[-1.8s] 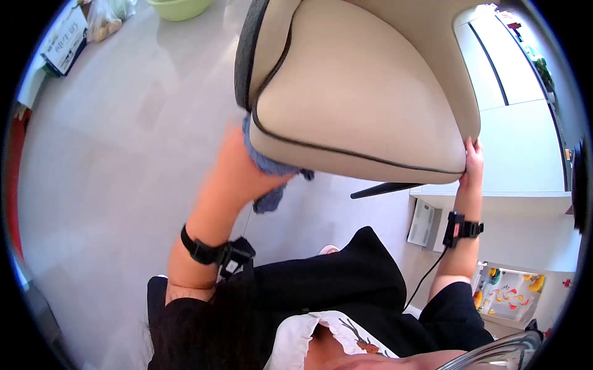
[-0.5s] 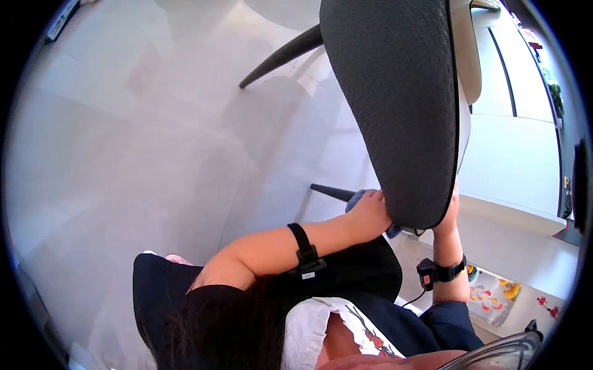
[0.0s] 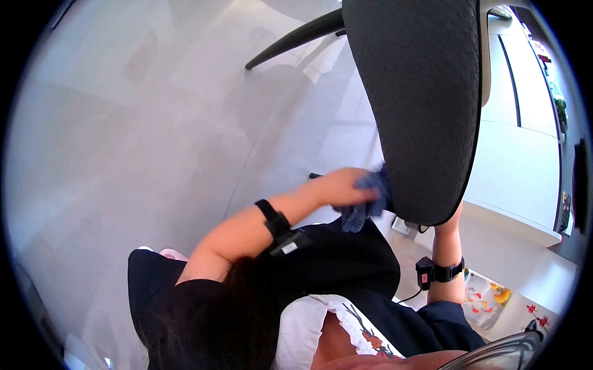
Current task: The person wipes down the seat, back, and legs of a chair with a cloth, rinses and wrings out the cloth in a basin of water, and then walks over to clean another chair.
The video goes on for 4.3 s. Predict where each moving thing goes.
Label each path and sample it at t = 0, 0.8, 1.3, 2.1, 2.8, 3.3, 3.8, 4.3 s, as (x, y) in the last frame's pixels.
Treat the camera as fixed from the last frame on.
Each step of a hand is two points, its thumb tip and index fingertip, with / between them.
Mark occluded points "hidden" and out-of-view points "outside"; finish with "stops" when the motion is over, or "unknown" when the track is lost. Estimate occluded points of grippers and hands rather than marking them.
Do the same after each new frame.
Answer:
blue cloth: (367, 197) (366, 191) (346, 28) (340, 51) (319, 49) (405, 154) (386, 2) (432, 82)
left hand: (374, 185)/(368, 182) (354, 144)/(369, 157) (340, 26)/(353, 15) (356, 67)/(346, 41) (334, 61)/(325, 35) (407, 174)/(428, 126) (425, 8)/outside (420, 101)/(449, 74)
right hand: (438, 189)/(447, 163) (444, 180)/(452, 157) (439, 67)/(455, 18) (459, 83)/(469, 26) (448, 96)/(464, 35) (491, 73)/(439, 33) (502, 77)/(437, 28) (507, 107)/(448, 60)

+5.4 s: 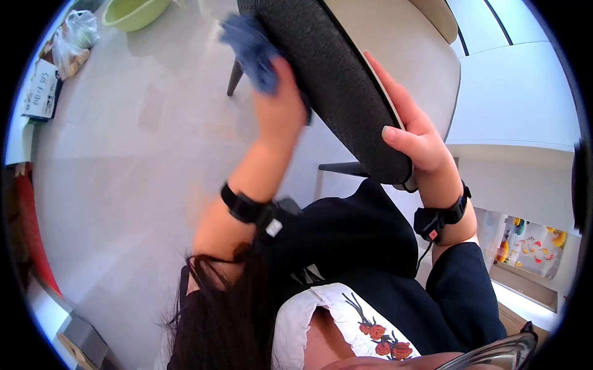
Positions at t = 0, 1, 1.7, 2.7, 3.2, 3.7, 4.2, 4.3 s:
blue cloth: (254, 54) (366, 204) (359, 126) (286, 124) (59, 320) hidden hidden hidden
left hand: (291, 67)/(281, 51) (360, 178)/(357, 173) (366, 139)/(368, 111) (294, 139)/(294, 97) unknown
right hand: (389, 133)/(368, 63) (422, 111)/(385, 61) (426, 95)/(378, 56) (421, 112)/(398, 63) (385, 139)/(385, 78) unknown

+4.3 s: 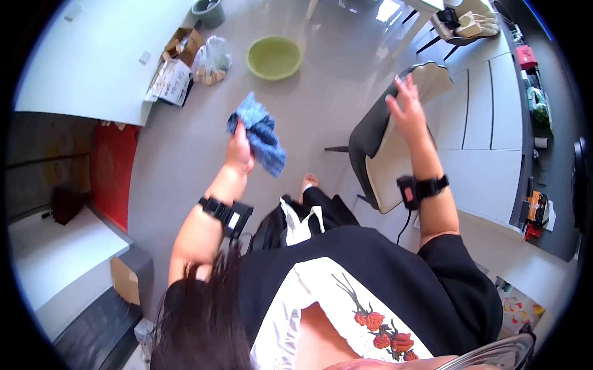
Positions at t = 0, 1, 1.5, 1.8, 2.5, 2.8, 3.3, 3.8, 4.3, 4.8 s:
blue cloth: (258, 134) (380, 105) (364, 117) (392, 87) (359, 130) (359, 124) (396, 81) (363, 156) (346, 144) (367, 125)
left hand: (241, 116)/(259, 113) (380, 121)/(383, 99) (370, 114)/(372, 121) (393, 98)/(400, 83) (363, 126)/(363, 138) (365, 123)/(366, 125) (399, 95)/(408, 84) (359, 169)/(366, 162) (352, 136)/(353, 147) (374, 134)/(373, 121)
right hand: (390, 100)/(398, 79) (404, 80)/(400, 66) (406, 81)/(406, 67) (409, 69)/(419, 70) (411, 60)/(426, 65) (413, 67)/(423, 68) (427, 78)/(423, 74) (405, 72)/(415, 65) (406, 67)/(418, 64) (410, 76)/(415, 70)

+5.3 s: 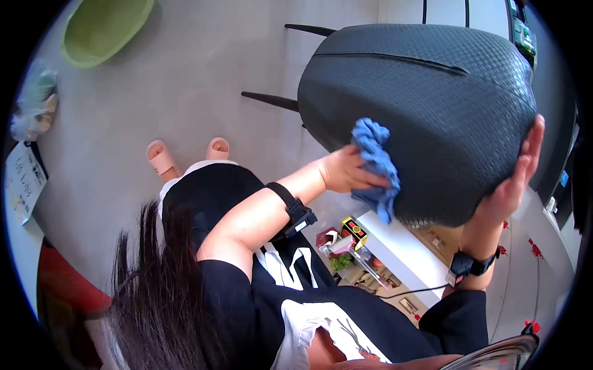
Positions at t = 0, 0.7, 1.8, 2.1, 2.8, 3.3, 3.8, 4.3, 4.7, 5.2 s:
blue cloth: (375, 166) (303, 84) (347, 144) (382, 161) (340, 150) (287, 173) (152, 121) (115, 56) (137, 2) (149, 11)
left hand: (365, 178)/(382, 179) (310, 82)/(307, 97) (337, 121)/(356, 122) (394, 187)/(384, 146) (338, 168)/(338, 141) (285, 185)/(291, 167) (152, 124)/(150, 113) (111, 57)/(116, 48) (141, 3)/(137, 2) (139, 19)/(137, 8)
right hand: (535, 161)/(539, 122) (551, 204)/(559, 168) (487, 137)/(494, 116) (489, 140)/(494, 116) (491, 143)/(493, 116) (487, 140)/(492, 117) (490, 154)/(493, 134) (512, 65)/(522, 43) outside outside/(172, 1)

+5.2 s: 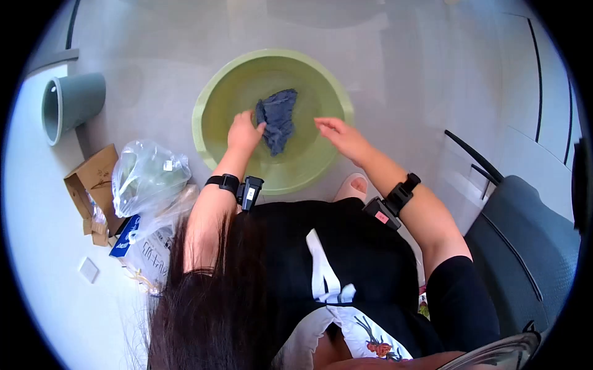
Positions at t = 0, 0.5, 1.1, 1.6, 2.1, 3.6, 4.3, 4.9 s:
blue cloth: (277, 118) (274, 116) (271, 107) (287, 130) (285, 136) (292, 129) (281, 109) (281, 119)
left hand: (266, 130)/(257, 111) (275, 118)/(273, 94) (272, 117)/(252, 96) (297, 137)/(291, 126) (284, 116)/(277, 121) (303, 136)/(300, 132) (257, 106)/(252, 103) (267, 138)/(282, 108)
right hand: (322, 133)/(317, 125) (297, 105)/(297, 102) (294, 102)/(293, 105) (294, 99)/(282, 111) (288, 111)/(280, 120) (299, 99)/(282, 115) (308, 96)/(313, 95) (299, 115)/(310, 95)

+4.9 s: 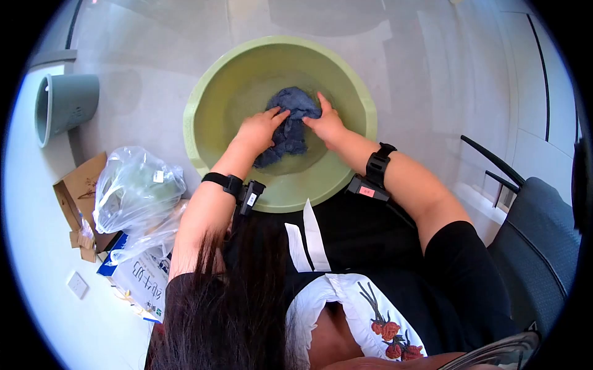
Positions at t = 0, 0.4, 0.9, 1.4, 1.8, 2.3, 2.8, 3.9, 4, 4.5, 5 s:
blue cloth: (288, 123) (278, 126) (279, 124) (288, 122) (312, 125) (309, 130) (290, 116) (299, 117) (294, 108) (295, 117) (296, 127)
left hand: (272, 145)/(289, 110) (258, 148)/(246, 117) (255, 133)/(252, 109) (279, 129)/(275, 107) (314, 129)/(311, 103) (316, 126)/(305, 113) (273, 105)/(268, 104) (293, 118)/(301, 95) (281, 109)/(285, 83) (312, 122)/(289, 99) (305, 113)/(296, 112)
right hand: (308, 118)/(319, 96) (308, 107)/(306, 87) (309, 123)/(312, 110) (309, 102)/(310, 109) (318, 89)/(289, 108) (304, 105)/(290, 115) (305, 105)/(302, 108) (314, 87)/(292, 101) (312, 88)/(294, 100) (308, 92)/(289, 105) (297, 107)/(288, 118)

